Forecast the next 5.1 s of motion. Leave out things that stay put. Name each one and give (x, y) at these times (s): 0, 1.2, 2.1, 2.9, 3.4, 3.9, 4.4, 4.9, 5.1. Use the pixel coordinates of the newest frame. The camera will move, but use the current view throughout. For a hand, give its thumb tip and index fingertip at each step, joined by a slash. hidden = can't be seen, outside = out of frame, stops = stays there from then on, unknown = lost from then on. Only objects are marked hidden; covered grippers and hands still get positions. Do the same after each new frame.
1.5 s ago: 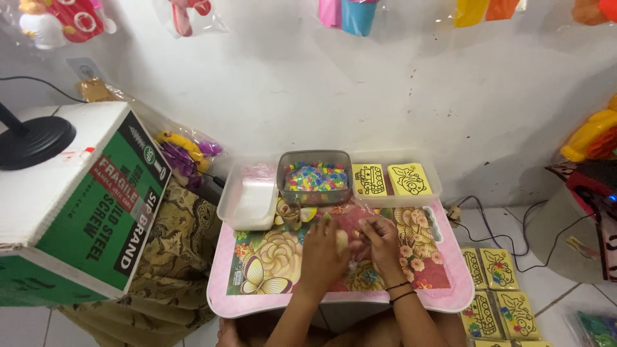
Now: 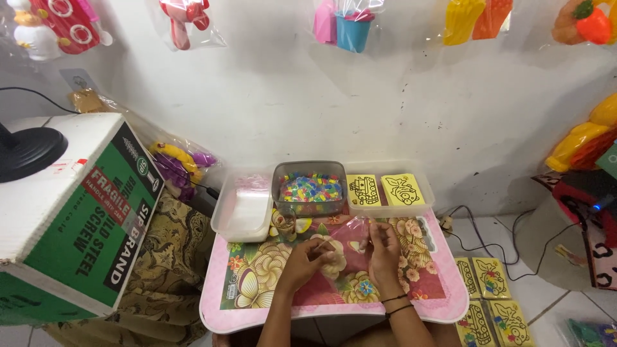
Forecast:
clear plastic bag: (345, 246) (338, 243) (336, 242) stops
yellow fish picture card: (402, 190) (402, 190) (402, 190) (402, 190) (402, 190) (402, 190) (390, 189) (404, 166) (406, 171)
left hand: (334, 258)/(333, 253) (321, 247)/(315, 226) (316, 242)/(310, 221) (316, 241)/(313, 231) (321, 246)/(321, 233) (322, 244)/(318, 230) stops
right hand: (372, 227)/(370, 225) (368, 232)/(359, 219) (362, 230)/(351, 233) (377, 228)/(356, 221) (386, 231)/(359, 226) (399, 198)/(399, 190) (388, 193)/(395, 184) (420, 170)/(416, 154) (419, 183)/(412, 183)

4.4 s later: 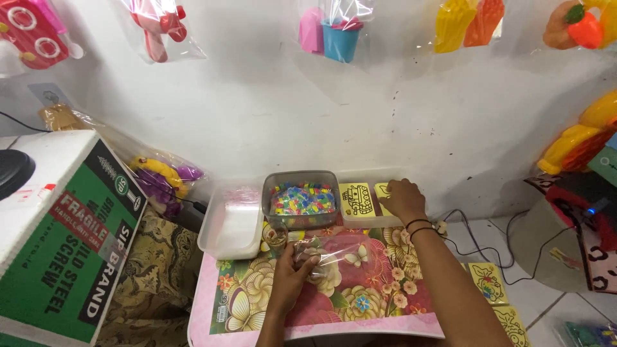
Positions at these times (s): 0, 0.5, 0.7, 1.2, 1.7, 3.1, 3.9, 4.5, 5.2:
clear plastic bag: (333, 255) (331, 256) (329, 257) (328, 258) (328, 258) (335, 261) (337, 262) (339, 267) (345, 266)
yellow fish picture card: (385, 197) (399, 175) (401, 182) (402, 244) (390, 260) (389, 266) (387, 264) (376, 268) (378, 267)
right hand: (383, 201)/(389, 191) (415, 179)/(410, 163) (416, 194)/(409, 194) (409, 258)/(418, 238) (403, 266)/(416, 237) (401, 268)/(412, 240) (398, 264)/(412, 240) (388, 267)/(396, 241) (399, 263)/(395, 239)

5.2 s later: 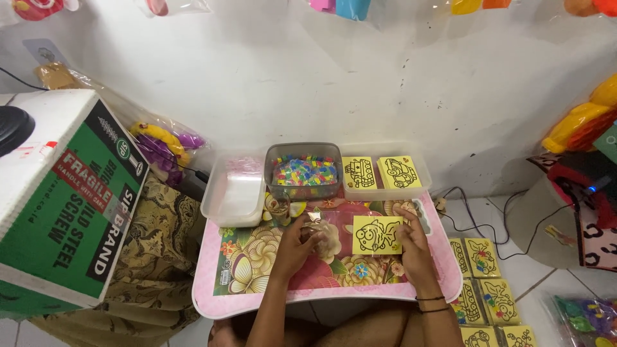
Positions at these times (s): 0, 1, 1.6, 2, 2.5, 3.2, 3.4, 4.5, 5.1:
clear plastic bag: (345, 234) (337, 235) (333, 231) (333, 232) (333, 236) (333, 234) stops
yellow fish picture card: (378, 235) (356, 230) (331, 231) (321, 232) (322, 236) (321, 233) stops
left hand: (321, 237)/(316, 218) (319, 231)/(320, 222) (316, 230)/(316, 219) stops
right hand: (398, 231)/(395, 209) (374, 227)/(378, 214) (359, 225)/(357, 218) (358, 231)/(354, 218) (388, 225)/(350, 226) (360, 242)/(352, 229) (384, 232)/(376, 224) (357, 223)/(362, 211) (362, 223)/(360, 221)

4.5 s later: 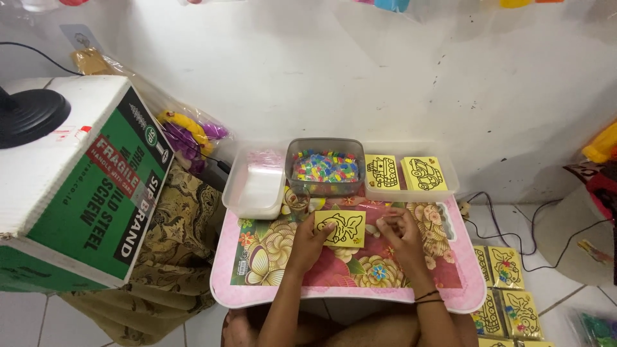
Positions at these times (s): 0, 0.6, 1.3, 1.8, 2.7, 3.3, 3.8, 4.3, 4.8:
thin wooden stick: hidden hidden hidden hidden hidden hidden (298, 189) (403, 204) (398, 222)
right hand: (380, 222)/(385, 210) (385, 222)/(383, 220) (387, 225)/(393, 213) (397, 211)/(404, 201) (321, 200)/(302, 199) (317, 204)/(309, 208) (305, 194)/(304, 196) (412, 203)/(414, 208) (411, 222)/(408, 221)

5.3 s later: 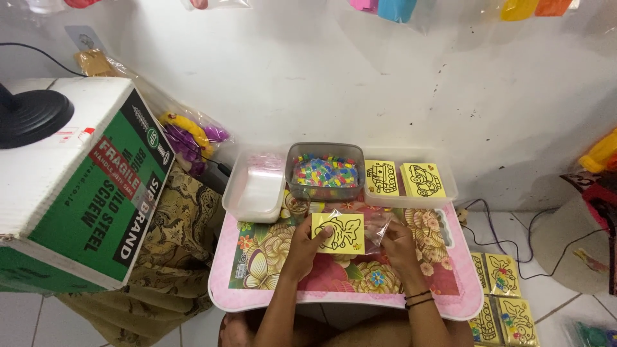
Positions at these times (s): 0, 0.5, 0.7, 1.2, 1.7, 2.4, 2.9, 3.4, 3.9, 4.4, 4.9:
left hand: (330, 227)/(330, 221) (331, 225)/(330, 219) (329, 224)/(330, 218) (329, 227)/(329, 215) (336, 238)/(326, 212) (334, 235)/(326, 210) stops
right hand: (367, 230)/(366, 225) (360, 248)/(359, 241) (365, 243)/(361, 240) (356, 255)/(357, 249) (378, 237)/(357, 238) (383, 220)/(361, 229) (386, 221)/(363, 222) (374, 232)/(358, 227) (405, 217)/(389, 221) (357, 168)/(350, 162) (317, 156)/(304, 155)

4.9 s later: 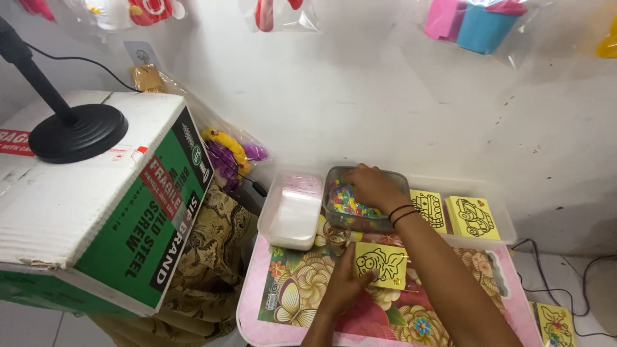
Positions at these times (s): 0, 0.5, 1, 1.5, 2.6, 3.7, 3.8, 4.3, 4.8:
clear plastic bag: (388, 267) (385, 265) (387, 265) (393, 266) (393, 272) (393, 272) (393, 271) (392, 272) (394, 280)
yellow fish picture card: (380, 265) (381, 263) (379, 264) (381, 264) (377, 268) (380, 271) (380, 270) (379, 270) (383, 277)
small bunch of colorful packets: hidden hidden hidden (372, 197) (452, 270) (398, 267) (398, 267) (397, 267) (383, 267)
right hand: (359, 187)/(344, 184) (351, 198)/(341, 185) (350, 193)/(352, 196) (374, 196)/(373, 194) (455, 265)/(451, 258) (410, 268)/(420, 250) (408, 267)/(420, 251) (408, 270)/(424, 249) (393, 274)/(402, 253)

